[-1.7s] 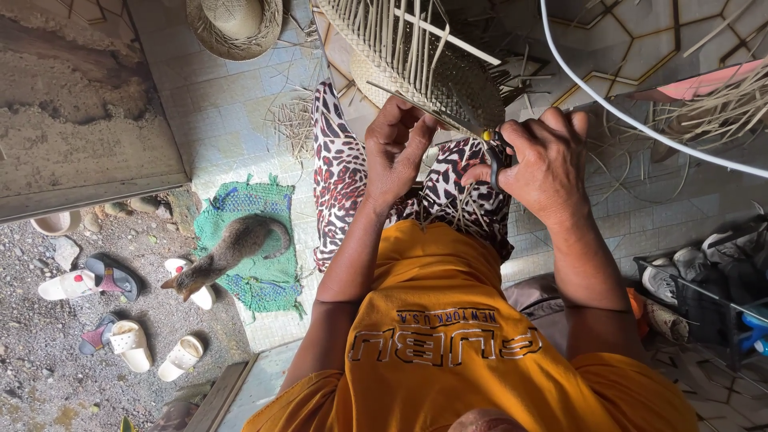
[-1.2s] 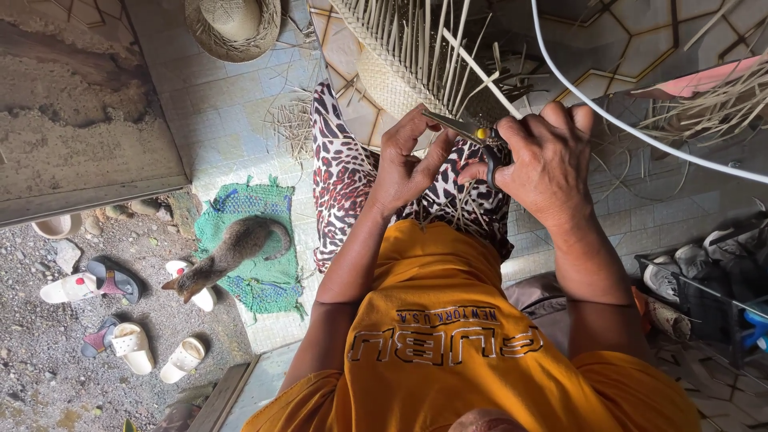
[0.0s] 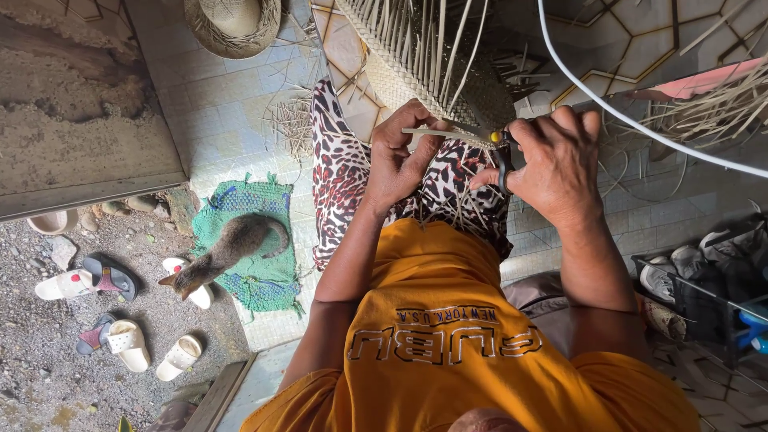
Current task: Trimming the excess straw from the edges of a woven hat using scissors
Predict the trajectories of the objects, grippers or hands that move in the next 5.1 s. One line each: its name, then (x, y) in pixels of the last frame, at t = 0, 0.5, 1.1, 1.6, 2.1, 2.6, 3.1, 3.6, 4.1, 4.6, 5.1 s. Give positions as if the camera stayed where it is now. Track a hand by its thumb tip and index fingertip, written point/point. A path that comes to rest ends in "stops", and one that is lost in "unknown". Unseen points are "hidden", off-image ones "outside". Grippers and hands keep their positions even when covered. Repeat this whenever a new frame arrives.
woven straw hat with untrimmed strands: (430, 70) (437, 71) (442, 70) (441, 70) (441, 69) (444, 67) (441, 66) (411, 48) (408, 55) stops
scissors with yellow pivot: (494, 138) (488, 138) (489, 140) (487, 141) (499, 140) (494, 138) (493, 139) (483, 124) (473, 122) stops
left hand: (446, 122)/(439, 127) (461, 135)/(460, 138) (449, 127)/(451, 134) (437, 120)/(446, 122) (444, 125)/(440, 127) (463, 132)/(455, 137) (436, 108)/(435, 116) (430, 99)/(424, 119) (438, 113)/(443, 120) (447, 114)/(452, 122) (446, 113)/(450, 121)
right hand: (465, 186)/(515, 138) (454, 177)/(515, 139) (459, 173)/(519, 156) (459, 173)/(516, 158) (472, 186)/(520, 139) (463, 177)/(522, 142) (462, 174)/(514, 150) (448, 168)/(500, 124) (442, 165)/(490, 116) (437, 162)/(497, 122) (478, 126)/(495, 139)

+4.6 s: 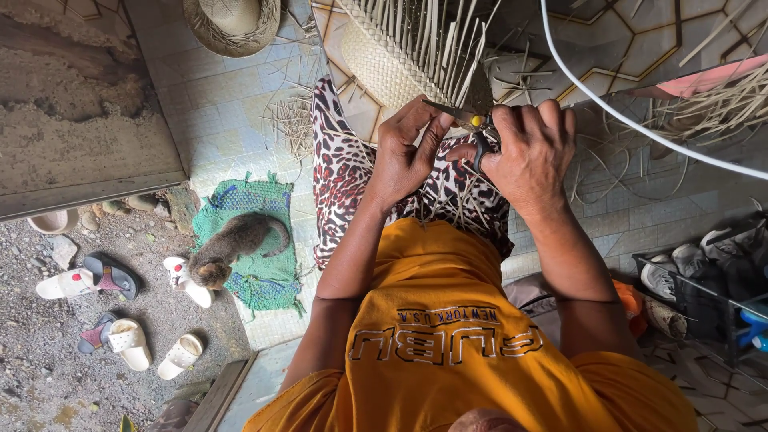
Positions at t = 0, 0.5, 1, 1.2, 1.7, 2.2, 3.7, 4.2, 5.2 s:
woven straw hat with untrimmed strands: (414, 58) (415, 57) (419, 57) (422, 57) (419, 59) (425, 62) (430, 62) (431, 62) (437, 67)
scissors with yellow pivot: (475, 122) (477, 124) (479, 127) (481, 125) (488, 129) (485, 128) (491, 135) (497, 129) (492, 135)
left hand: (451, 113)/(455, 121) (450, 112)/(454, 120) (439, 109)/(437, 122) (449, 114)/(446, 126) (442, 112)/(444, 126) (462, 122)/(459, 125) (449, 113)/(446, 118) (443, 118)/(431, 120) (461, 130)/(453, 135)
right hand: (439, 162)/(501, 121) (481, 125)/(499, 138) (457, 140)/(505, 140) (490, 127)/(503, 137) (457, 171)/(508, 133) (451, 170)/(508, 124) (459, 178)/(512, 147) (465, 178)/(518, 123) (460, 171)/(517, 129)

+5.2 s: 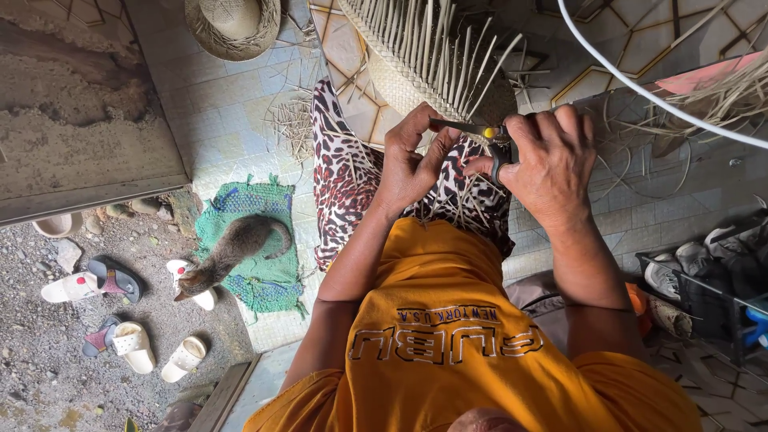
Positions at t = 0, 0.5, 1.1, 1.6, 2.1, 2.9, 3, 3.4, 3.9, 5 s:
woven straw hat with untrimmed strands: (432, 66) (436, 66) (436, 66) (406, 54) (410, 56) (416, 62) (416, 62) (416, 60) (420, 62) (427, 64)
scissors with yellow pivot: (488, 133) (488, 135) (492, 134) (486, 134) (475, 120) (479, 122) (480, 124) (487, 128) stops
left hand: (456, 128)/(448, 133) (461, 131)/(456, 136) (433, 113)/(448, 125) (438, 106)/(434, 117) (438, 109)/(444, 120) (444, 115)/(450, 128) (445, 115)/(451, 128) (426, 105)/(428, 102) (432, 111)/(435, 120) (453, 121)/(450, 134)
right hand: (457, 170)/(513, 126) (460, 170)/(516, 143) (467, 163)/(517, 148) (451, 178)/(507, 135) (441, 162)/(495, 112) (506, 125)/(501, 138) (507, 126)/(501, 142) (457, 166)/(507, 133) (465, 164)/(514, 122) (457, 169)/(512, 144)

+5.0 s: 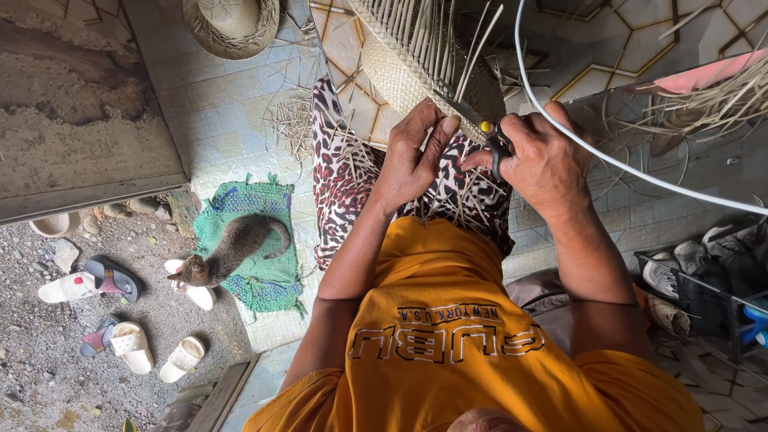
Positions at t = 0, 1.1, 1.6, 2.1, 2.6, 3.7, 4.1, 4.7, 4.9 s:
woven straw hat with untrimmed strands: (427, 62) (434, 66) (436, 66) (434, 64) (440, 64) stops
left hand: (454, 120)/(450, 132) (458, 124)/(456, 133) (451, 124)/(446, 143) (434, 110)/(435, 122) (456, 120)/(460, 130) (465, 129)/(457, 134) (453, 120)/(455, 128) (460, 126)/(456, 128) (460, 125)/(452, 131)
right hand: (457, 167)/(512, 142) (454, 178)/(512, 132) (459, 170)/(515, 147) (465, 180)/(520, 137) (456, 174)/(515, 135) stops

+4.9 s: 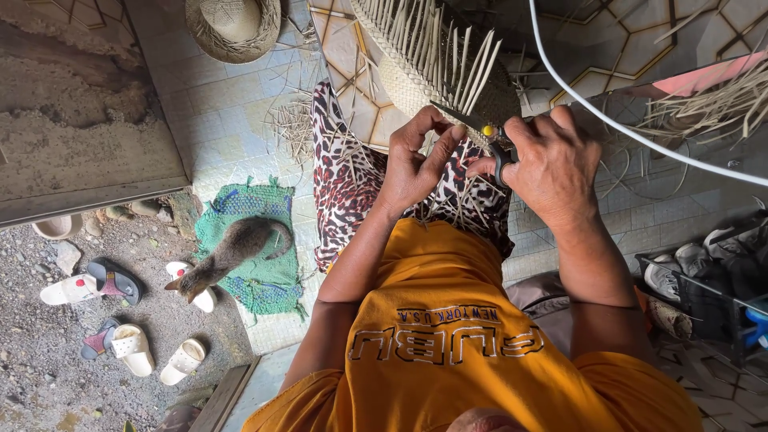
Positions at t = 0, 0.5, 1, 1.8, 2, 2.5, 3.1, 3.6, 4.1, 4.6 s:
woven straw hat with untrimmed strands: (439, 66) (439, 65) (443, 59) (393, 56) (397, 56) (406, 56) (407, 59) (409, 59) (416, 58) (421, 61)
scissors with yellow pivot: (487, 132) (488, 131) (490, 120) (461, 117) (460, 119) (465, 122) (467, 122) (469, 124) (478, 126) (475, 128)
left hand: (459, 128)/(451, 133) (447, 118)/(453, 137) (447, 98)/(449, 114) (420, 110)/(427, 118) (427, 113)/(434, 121) (436, 120)/(444, 125) (438, 121)/(442, 126) (417, 110)/(425, 114) (428, 119)/(431, 123) (446, 125)/(447, 129)
right hand: (459, 177)/(516, 143) (461, 171)/(517, 148) (455, 162)/(517, 139) (436, 159)/(479, 108) (433, 161)/(479, 111) (434, 160)/(483, 116) (488, 124)/(488, 140) (451, 143)/(493, 139) (447, 172)/(498, 122) (445, 171)/(501, 140)

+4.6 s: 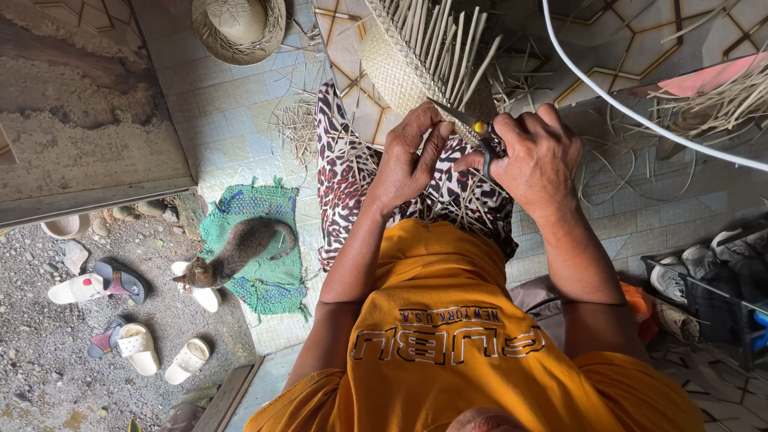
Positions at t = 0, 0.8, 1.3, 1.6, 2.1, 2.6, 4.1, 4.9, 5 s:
woven straw hat with untrimmed strands: (425, 60) (428, 61) (432, 62) (435, 66) (434, 66) (435, 65) (388, 46) stops
scissors with yellow pivot: (479, 127) (481, 132) (483, 130) (483, 128) (484, 131) (484, 133) (451, 106) (457, 110) (460, 111)
left hand: (449, 124)/(451, 129) (433, 117)/(441, 129) (442, 119)/(448, 125) (454, 126)/(454, 136) (455, 129)/(452, 141) (452, 125)/(447, 126) (426, 98)/(432, 104) stops
right hand: (449, 170)/(504, 140) (469, 145)/(500, 146) (450, 178)/(506, 137) (449, 177)/(508, 141) (479, 142)/(511, 149) (455, 162)/(507, 151) (449, 105)/(457, 98) (428, 136)/(476, 109) (463, 108)/(474, 114)

